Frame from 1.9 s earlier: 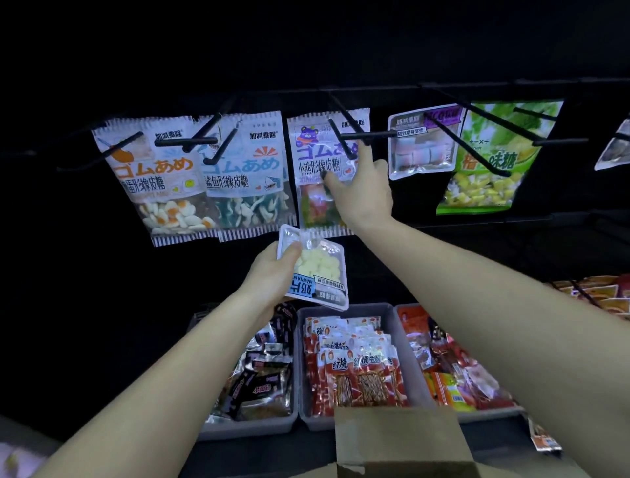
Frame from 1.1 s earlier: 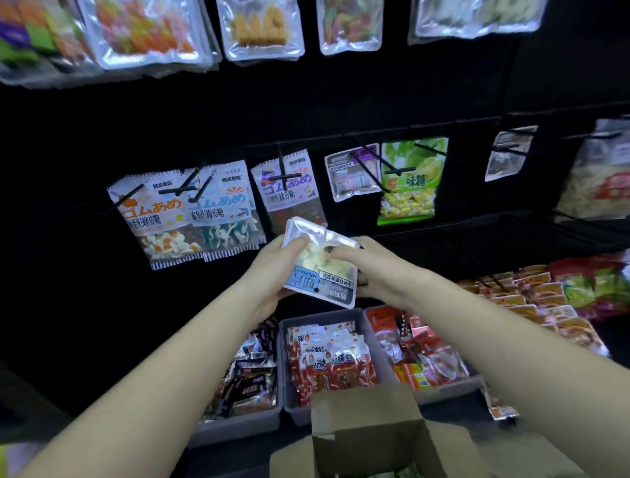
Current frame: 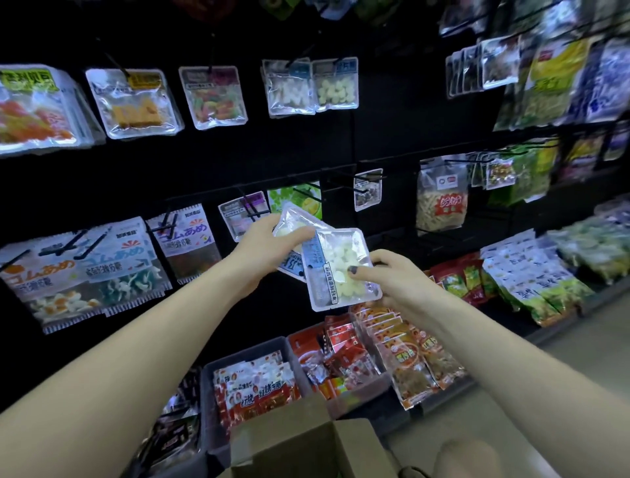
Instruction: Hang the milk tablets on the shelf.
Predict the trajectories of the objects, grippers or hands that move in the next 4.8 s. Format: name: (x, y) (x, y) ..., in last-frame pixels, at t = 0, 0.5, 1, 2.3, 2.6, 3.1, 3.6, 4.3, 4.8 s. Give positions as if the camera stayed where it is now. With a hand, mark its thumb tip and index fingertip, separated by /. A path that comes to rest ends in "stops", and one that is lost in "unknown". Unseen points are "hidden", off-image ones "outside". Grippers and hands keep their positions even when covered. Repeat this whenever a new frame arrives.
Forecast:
milk tablet packet: (341, 268) (356, 245) (366, 170) (376, 59) (365, 69) (339, 82) (342, 71) stops
milk tablet packet: (296, 237) (318, 228) (327, 147) (344, 126) (337, 134) (314, 149) (333, 133) (370, 116) (390, 88)
left hand: (314, 228)/(313, 225) (330, 237)/(329, 218) (340, 139)/(333, 146) (341, 105)/(342, 113) (335, 113)/(335, 119) (310, 131)/(312, 133) (333, 130)/(324, 110) (366, 115)/(347, 102) (368, 98)/(364, 94)
right hand: (348, 272)/(353, 270) (365, 257)/(369, 249) (377, 182)/(372, 169) (386, 75)/(387, 64) (373, 83)/(376, 78) (344, 94)/(352, 93) (358, 89)/(362, 95) (384, 110)/(373, 110) (399, 89)/(395, 77)

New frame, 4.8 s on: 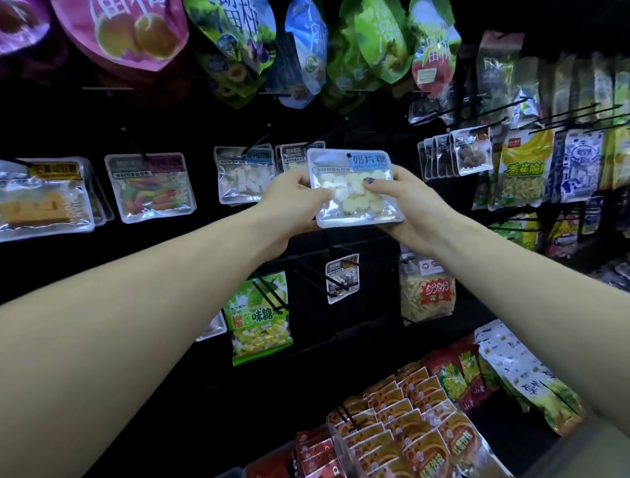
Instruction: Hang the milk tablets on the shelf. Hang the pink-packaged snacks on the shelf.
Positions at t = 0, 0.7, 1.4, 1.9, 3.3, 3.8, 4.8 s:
milk tablet packet: (354, 187) (351, 143) (346, 151) (314, 164) hidden hidden hidden
left hand: (329, 198)/(323, 194) (327, 165)/(325, 154) (329, 168)/(321, 159) (297, 198)/(291, 188) outside outside outside
right hand: (366, 188)/(360, 174) (360, 149)/(357, 140) (355, 151)/(362, 141) (321, 168)/(325, 156) outside outside outside

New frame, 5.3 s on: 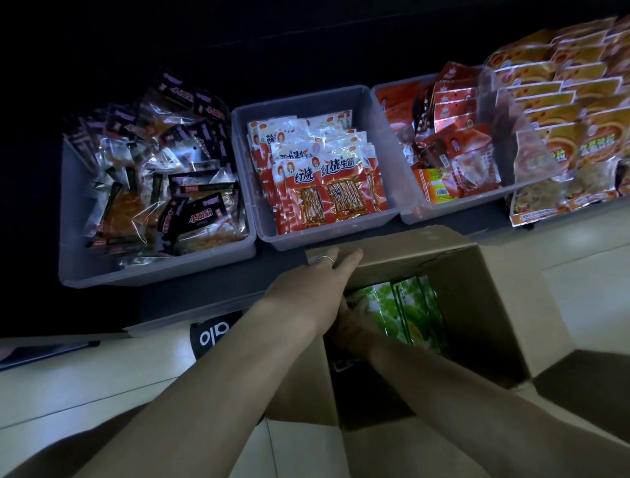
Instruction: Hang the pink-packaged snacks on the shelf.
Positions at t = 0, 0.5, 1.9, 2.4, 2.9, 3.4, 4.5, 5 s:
pink candy packet with purple label: hidden hidden (512, 308) (540, 248) (563, 233) (577, 222) hidden hidden
pink candy packet with purple label: hidden hidden hidden hidden (345, 214) (354, 188) (356, 58) outside
left hand: (306, 292)/(358, 240) (308, 287)/(361, 242) (435, 246)/(396, 213) (379, 180)/(402, 214) (401, 209)/(394, 173) (435, 186)/(383, 147) (302, 27)/(340, 30) outside
right hand: (321, 322)/(333, 301) (324, 321)/(330, 297) (457, 245)/(423, 214) (467, 207)/(451, 186) (470, 196)/(468, 158) (472, 204)/(486, 162) unknown

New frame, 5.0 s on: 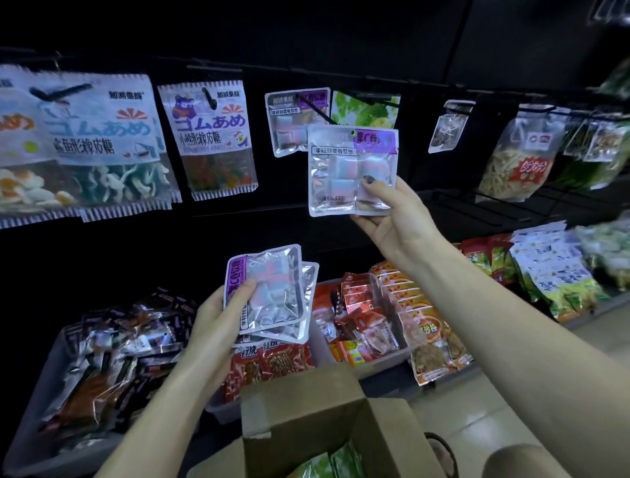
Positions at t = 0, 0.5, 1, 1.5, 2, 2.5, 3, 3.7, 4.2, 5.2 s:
pink candy packet with purple label: (352, 171) (345, 167) (311, 139) (295, 122) stops
pink candy packet with purple label: (264, 290) (258, 280) (253, 268) (248, 256) (273, 283) (304, 308) (305, 314) (342, 186) (350, 179) (339, 166)
pink candy packet with purple label: hidden hidden hidden hidden hidden (252, 307) (256, 332) (253, 295) (265, 288) (267, 283)
pink candy packet with purple label: hidden hidden hidden hidden hidden (296, 366) (319, 474) stops
left hand: (256, 276)/(266, 275) (250, 269)/(259, 266) (244, 255)/(251, 249) (238, 243)/(245, 237) (268, 272)/(268, 266) (280, 310)/(274, 298) (270, 315)/(269, 303) (248, 279)/(247, 271) (262, 275)/(260, 265) (263, 269)/(262, 261)
right hand: (362, 183)/(359, 170) (360, 183)/(355, 169) (326, 152)/(329, 155) (308, 133)/(311, 140) (304, 236)/(314, 242) (312, 303)/(336, 294) (316, 313)/(313, 304) (351, 204)/(352, 183) (360, 194)/(358, 173) (347, 181)/(347, 166)

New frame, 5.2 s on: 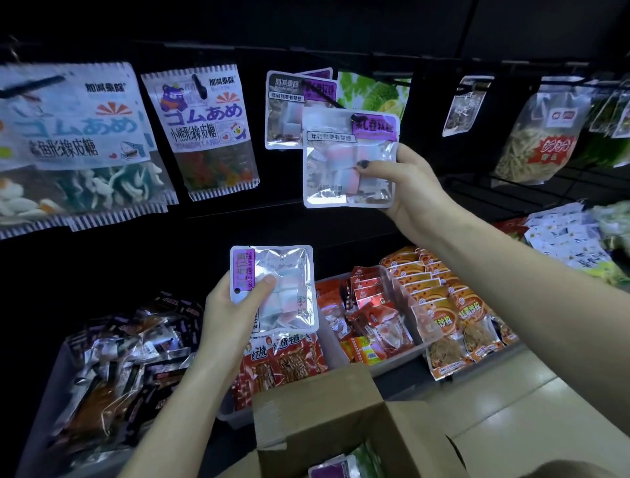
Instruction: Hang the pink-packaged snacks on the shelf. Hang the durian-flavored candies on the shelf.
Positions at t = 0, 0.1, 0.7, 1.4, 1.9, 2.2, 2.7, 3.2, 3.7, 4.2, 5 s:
pink candy packet with purple label: (350, 158) (345, 151) (307, 117) (302, 109) (302, 109) (302, 109) (302, 109) (302, 109) hidden hidden hidden
pink candy packet with purple label: (275, 290) (273, 289) (262, 289) (305, 344) (389, 209) (390, 165) (376, 157) (351, 144) (315, 121) stops
left hand: (270, 275)/(268, 266) (270, 275)/(266, 267) (260, 276)/(258, 266) (300, 350)/(290, 322) (362, 220)/(349, 199) (367, 174)/(356, 155) (355, 166)/(353, 146) (336, 148)/(293, 73) (305, 130)/(287, 60) (300, 129)/(285, 76) (300, 302)/(308, 243)
right hand: (360, 174)/(358, 156) (354, 163)/(356, 153) (306, 122)/(324, 134) (329, 325)/(322, 317) (409, 224)/(419, 216) (404, 185)/(408, 176) (390, 181)/(393, 171) (364, 166)/(367, 163) (324, 139)/(328, 142) (325, 133)/(327, 147) (318, 328)/(317, 330)

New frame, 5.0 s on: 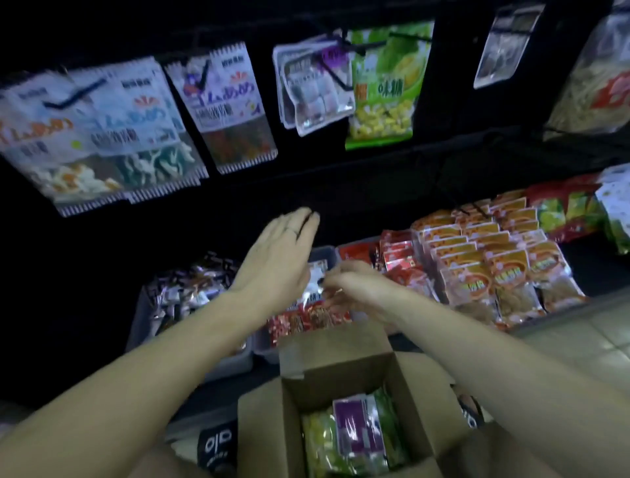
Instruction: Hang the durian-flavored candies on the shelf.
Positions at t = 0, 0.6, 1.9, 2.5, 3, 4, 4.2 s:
pink candy packet with purple label: (357, 426) (350, 425) (344, 452) (339, 440) (358, 431) (335, 278) (323, 270)
green durian candy bag: (330, 442) (330, 442) (360, 428) (352, 439) (407, 460) (317, 354) (318, 340)
left hand: (305, 262)/(312, 210) (292, 388)/(320, 351) (304, 392)/(322, 351) (311, 393)/(324, 352) (348, 408)/(348, 379) (311, 257)/(332, 255) (296, 238)/(306, 260)
right hand: (323, 284)/(322, 286) (342, 434)/(354, 422) (343, 448)/(350, 395) (343, 425)/(340, 431) (361, 410)/(342, 393) (324, 339)/(338, 251) (343, 307)/(341, 271)

